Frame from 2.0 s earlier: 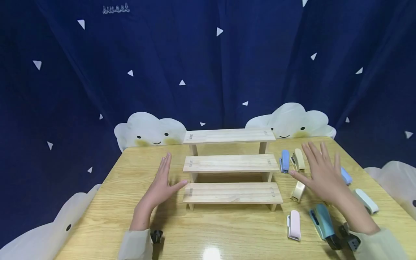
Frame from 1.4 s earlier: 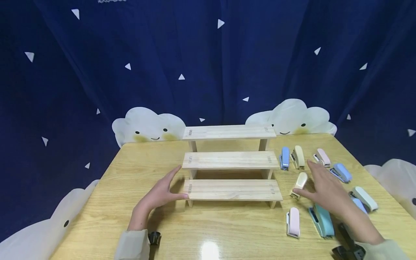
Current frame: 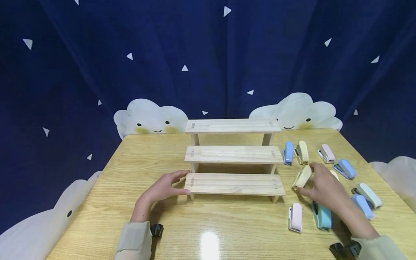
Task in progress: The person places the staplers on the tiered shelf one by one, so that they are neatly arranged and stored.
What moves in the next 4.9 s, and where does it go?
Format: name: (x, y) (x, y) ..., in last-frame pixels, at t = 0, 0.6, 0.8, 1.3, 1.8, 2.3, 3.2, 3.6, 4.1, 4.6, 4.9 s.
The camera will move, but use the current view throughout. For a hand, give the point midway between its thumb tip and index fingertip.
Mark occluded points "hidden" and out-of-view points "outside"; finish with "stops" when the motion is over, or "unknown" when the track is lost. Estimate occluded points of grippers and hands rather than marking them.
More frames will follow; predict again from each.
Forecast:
cream mini stapler: (303, 178) (305, 166) (307, 160) (301, 146) (277, 133) (252, 125) (216, 119) (208, 118) (203, 118) stops
right hand: (306, 176) (309, 167) (311, 161) (306, 147) (282, 134) (256, 124) (218, 119) (209, 119) (205, 119) stops

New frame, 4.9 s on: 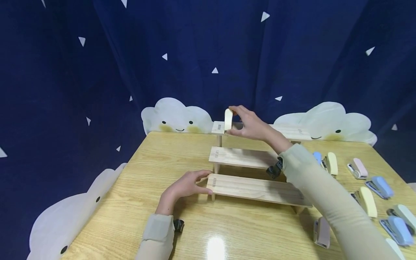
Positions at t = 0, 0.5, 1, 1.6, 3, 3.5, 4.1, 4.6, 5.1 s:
blue mini stapler: (317, 157) (317, 157) (317, 157) (317, 157) (316, 161) (316, 158) (326, 141) (324, 129) (294, 123)
right hand: (230, 120) (252, 115) (292, 120) (317, 133) (316, 161) (318, 158) (329, 141) (328, 129) (297, 122)

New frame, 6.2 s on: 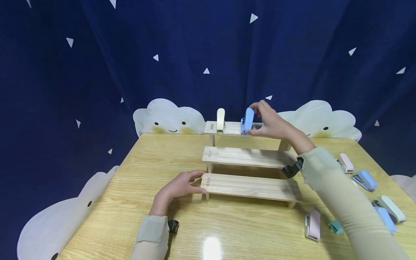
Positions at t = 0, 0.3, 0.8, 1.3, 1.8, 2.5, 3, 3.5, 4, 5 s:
cream mini stapler: (320, 160) (320, 160) (320, 160) (320, 160) (320, 160) (320, 160) (320, 160) (319, 159) (318, 159) (319, 138)
right hand: (250, 121) (246, 121) (243, 121) (256, 116) (291, 119) (317, 140) (321, 155) (320, 159) (319, 159) (324, 140)

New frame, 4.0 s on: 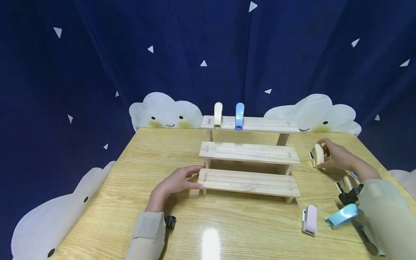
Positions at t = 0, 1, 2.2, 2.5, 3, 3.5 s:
cream mini stapler: (317, 155) (319, 134) (283, 116) (272, 117) (263, 117) (261, 117)
right hand: (318, 155) (324, 135) (287, 117) (275, 117) (266, 118) (263, 116)

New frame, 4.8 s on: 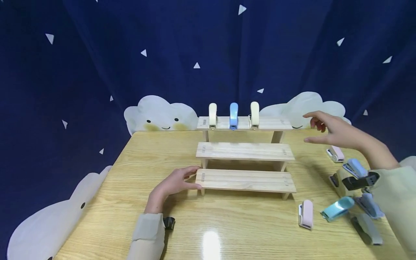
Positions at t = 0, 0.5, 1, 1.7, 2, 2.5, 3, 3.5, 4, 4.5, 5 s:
cream mini stapler: (341, 183) (341, 183) (341, 183) (342, 182) (342, 181) (343, 175) (338, 151) (314, 127) (289, 117) (278, 116) (275, 116)
right hand: (305, 129) (333, 154) (345, 175) (344, 182) (344, 182) (346, 175) (344, 153) (318, 128) (294, 118) (282, 117) (277, 117)

